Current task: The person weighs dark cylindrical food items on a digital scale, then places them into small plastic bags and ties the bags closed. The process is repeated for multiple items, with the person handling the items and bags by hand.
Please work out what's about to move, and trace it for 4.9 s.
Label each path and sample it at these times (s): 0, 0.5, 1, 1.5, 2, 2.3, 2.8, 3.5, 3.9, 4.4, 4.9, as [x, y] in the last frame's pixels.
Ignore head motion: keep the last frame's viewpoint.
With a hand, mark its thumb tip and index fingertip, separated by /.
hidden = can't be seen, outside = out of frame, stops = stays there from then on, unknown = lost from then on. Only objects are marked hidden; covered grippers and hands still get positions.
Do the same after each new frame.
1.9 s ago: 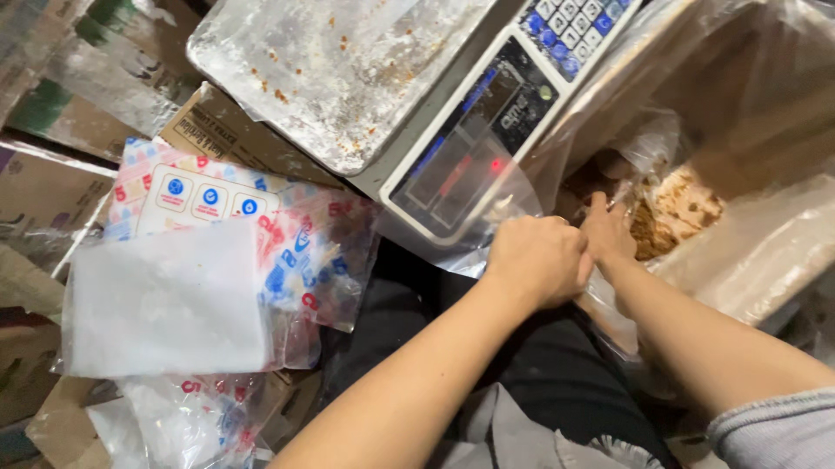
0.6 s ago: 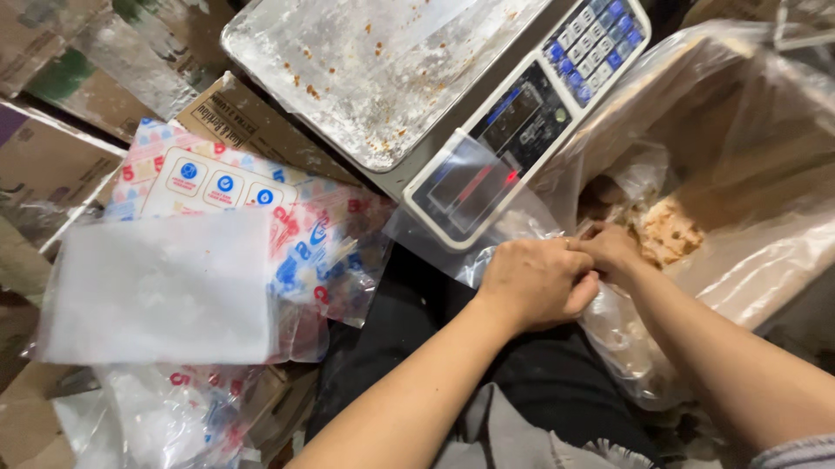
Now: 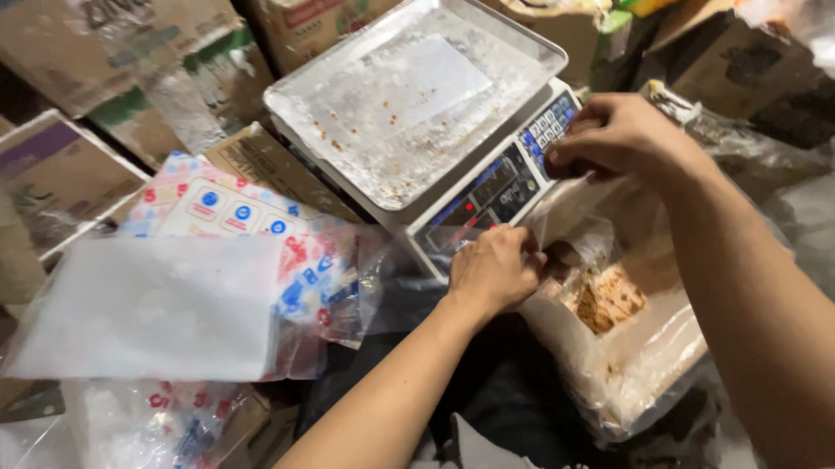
small clear plastic bag: [411, 276] [367, 296] [367, 307] [400, 312] [408, 299] [408, 293] [411, 287] [412, 283] [418, 283] [413, 284] [394, 272]
tall stack of dark brown sugar discs: [565, 159] [398, 159] [396, 134] stops
short stack of dark brown sugar discs: hidden hidden [557, 257] [557, 257] [557, 257] [557, 257] [553, 261] [551, 274] [567, 273] [618, 165] [454, 84]
single dark brown sugar disc: hidden hidden hidden hidden hidden hidden hidden hidden hidden [619, 196] [451, 105]
left hand: [540, 257]/[532, 249] [481, 254]/[479, 248] [482, 274]/[482, 266] [523, 284]/[521, 276] [530, 273]/[525, 267] [532, 272]/[530, 268] [533, 268]/[530, 266] [530, 269]/[535, 262] [536, 261]/[542, 250] [523, 257]/[533, 247] [502, 253]/[515, 234]
right hand: [557, 154]/[570, 138] [388, 167]/[398, 146] [422, 122]/[436, 86] [595, 225]/[592, 224] [571, 269]/[569, 270] [571, 257]/[571, 266] [549, 250]/[549, 250] [545, 258]/[541, 265] [567, 255]/[567, 263] [618, 158]/[638, 152] [465, 83]/[481, 75]

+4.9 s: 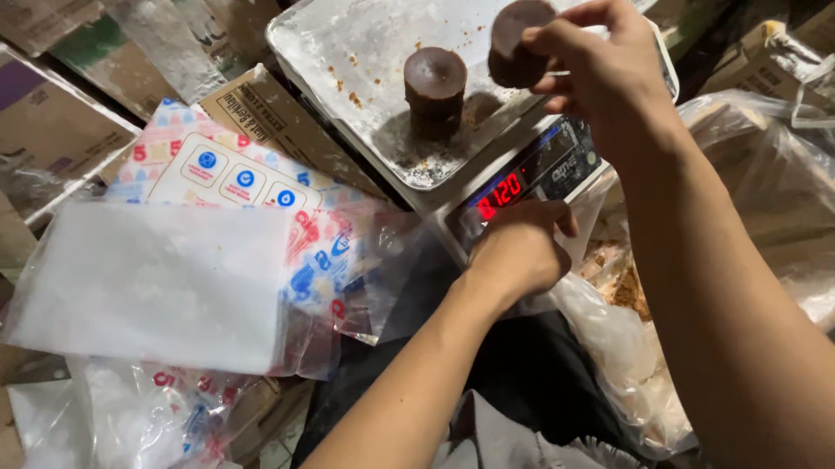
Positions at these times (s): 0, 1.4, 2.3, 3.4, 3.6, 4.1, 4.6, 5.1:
small clear plastic bag: [420, 271] [413, 294] [436, 289] [437, 275] [435, 276] [436, 288] [423, 302] [389, 338]
short stack of dark brown sugar discs: [521, 42] [490, 78] stops
single dark brown sugar disc: [511, 70] [486, 111] stops
left hand: [553, 261]/[570, 237] [545, 265]/[562, 249] [569, 267]/[586, 256] [584, 310]/[569, 305] [571, 316]/[565, 307] [567, 307]/[566, 305] [576, 262]/[586, 223] [525, 289]/[553, 228]
right hand: [533, 39]/[555, 26] [630, 184]/[630, 176] [587, 269]/[587, 258] [583, 328]/[579, 334] [590, 357]/[595, 362] [601, 320]/[646, 312] [641, 287]/[645, 273] [577, 305]/[557, 262]

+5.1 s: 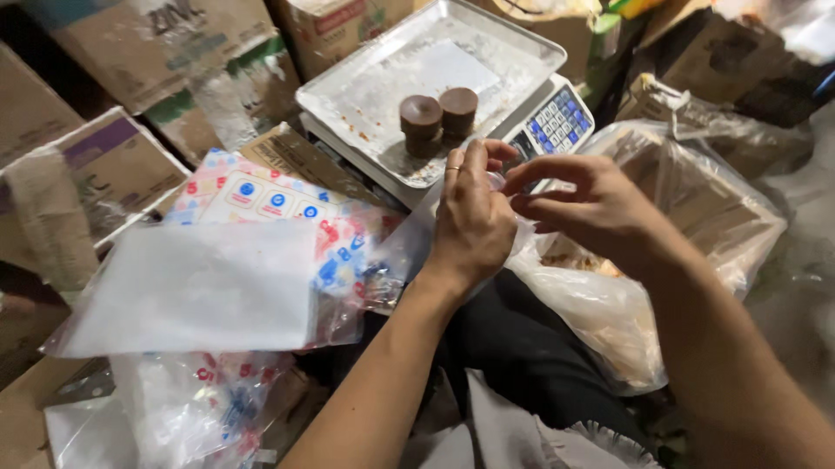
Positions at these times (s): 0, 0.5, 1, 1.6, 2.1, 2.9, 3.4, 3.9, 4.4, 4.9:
small clear plastic bag: [411, 248] [430, 242] [365, 262] [324, 254] [279, 246] [264, 259] [258, 240] [249, 237] [257, 235] [259, 243]
tall stack of dark brown sugar discs: [420, 124] [420, 124] [417, 122] [415, 113] [381, 88] [257, 185] [260, 260] [262, 254] stops
short stack of dark brown sugar discs: [458, 107] [458, 107] [458, 107] [458, 107] [458, 107] [458, 107] [444, 100] [451, 100] [393, 68] [229, 167]
left hand: [491, 196]/[502, 159] [396, 213]/[408, 198] [327, 230]/[347, 213] [285, 234]/[294, 207] [240, 197]/[233, 176] [235, 191]/[225, 135] [224, 196]/[216, 133] [220, 193]/[213, 146] [217, 190]/[207, 138] [216, 189]/[211, 132]
right hand: [523, 204]/[509, 187] [466, 226]/[440, 185] [412, 132]/[430, 83] [389, 141]/[412, 92] [349, 96]/[382, 62] [262, 196]/[245, 139] [420, 110]/[443, 59] [434, 124]/[465, 74] [375, 87]/[406, 47] [240, 183]/[216, 130]

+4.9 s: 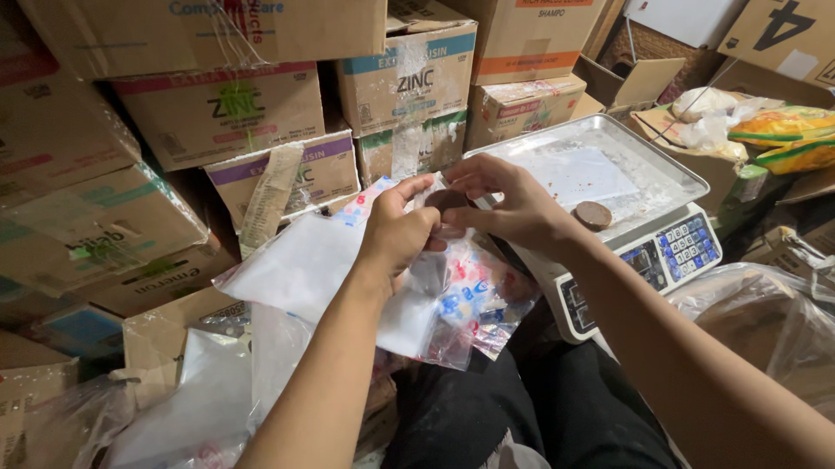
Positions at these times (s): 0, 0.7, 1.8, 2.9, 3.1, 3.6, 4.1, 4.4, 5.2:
small clear plastic bag: [437, 267] [447, 249] [434, 262] [465, 233] [459, 258] [480, 260] [541, 268] [539, 326] [543, 328]
tall stack of dark brown sugar discs: [428, 274] [430, 271] [419, 273] [439, 260] [441, 270] hidden hidden hidden hidden
short stack of dark brown sugar discs: [446, 206] [458, 246] [446, 256] [471, 265] [475, 270] hidden hidden hidden hidden
single dark brown sugar disc: [591, 215] [589, 215] [448, 241] [454, 295] [453, 299] hidden hidden hidden hidden
left hand: [432, 217]/[434, 177] [432, 213]/[440, 173] [417, 217]/[416, 176] [428, 175]/[427, 163] [441, 177]/[445, 165] [519, 269]/[451, 193] [545, 229]/[556, 234] [564, 255]/[559, 242] [561, 311]/[553, 306]
right hand: [455, 219]/[451, 179] [574, 224]/[602, 199] [476, 203]/[469, 187] [528, 151]/[522, 135] [458, 245]/[458, 198] [455, 203]/[489, 222] [547, 197]/[554, 143] [611, 271]/[524, 221] [585, 289]/[587, 282]

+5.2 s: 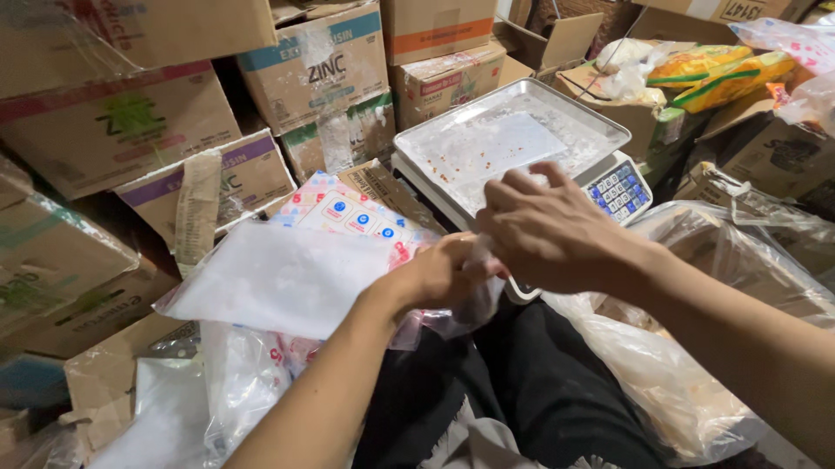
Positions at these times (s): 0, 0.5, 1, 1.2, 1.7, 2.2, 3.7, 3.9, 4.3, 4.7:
small clear plastic bag: [472, 289] [452, 304] [457, 283] [453, 264] [577, 194] [480, 185] [393, 239] [400, 255] [398, 259] [392, 263]
left hand: [489, 270]/[485, 267] [475, 252]/[487, 244] [463, 269]/[473, 248] [446, 254]/[469, 234] [537, 133]/[542, 135] [458, 161]/[448, 170] [396, 208]/[391, 195] [392, 213]/[385, 205] [379, 224]/[381, 216] [383, 231]/[384, 211]
right hand: [496, 244]/[500, 237] [488, 221]/[433, 201] [517, 262]/[524, 263] [520, 233]/[496, 235] [561, 172]/[524, 162] [444, 177]/[439, 177] [408, 184]/[398, 201] [402, 194]/[400, 215] [389, 225]/[383, 220] [385, 220]/[394, 215]

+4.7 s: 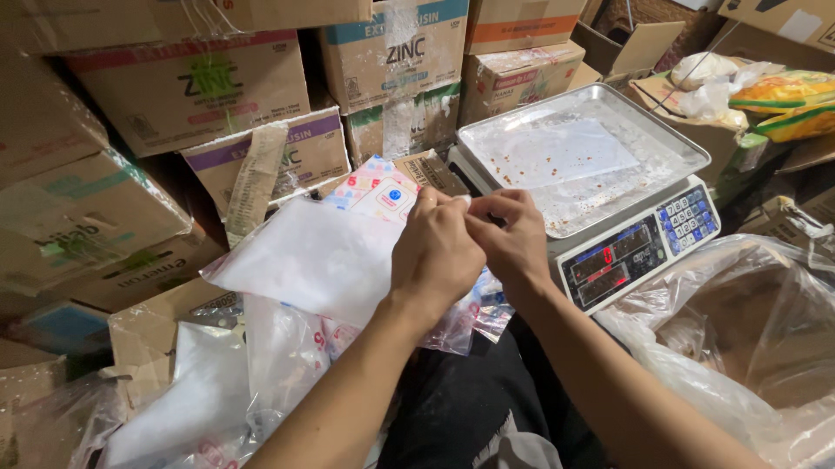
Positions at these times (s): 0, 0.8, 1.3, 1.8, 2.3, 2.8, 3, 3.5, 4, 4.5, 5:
small clear plastic bag: [464, 262] [449, 268] [449, 263] [452, 266] [456, 275] [459, 283] [463, 286] [467, 300] [462, 293] [461, 277] [468, 275]
left hand: [464, 228]/[466, 208] [432, 221]/[423, 210] [429, 225]/[412, 211] [430, 234]/[429, 229] [445, 256]/[437, 243] [431, 261]/[436, 257] [436, 256]/[440, 253] [449, 245]/[446, 248] [452, 252]/[456, 233] [464, 251]/[467, 226] [467, 256]/[474, 240]
right hand: [463, 217]/[470, 213] [448, 241]/[453, 228] [454, 241]/[450, 235] [457, 244]/[446, 236] [458, 251]/[466, 233] [458, 270]/[456, 246] [456, 268]/[459, 248] [464, 261]/[467, 261] [467, 265]/[476, 268] [463, 244]/[463, 243] [475, 236]/[474, 261]

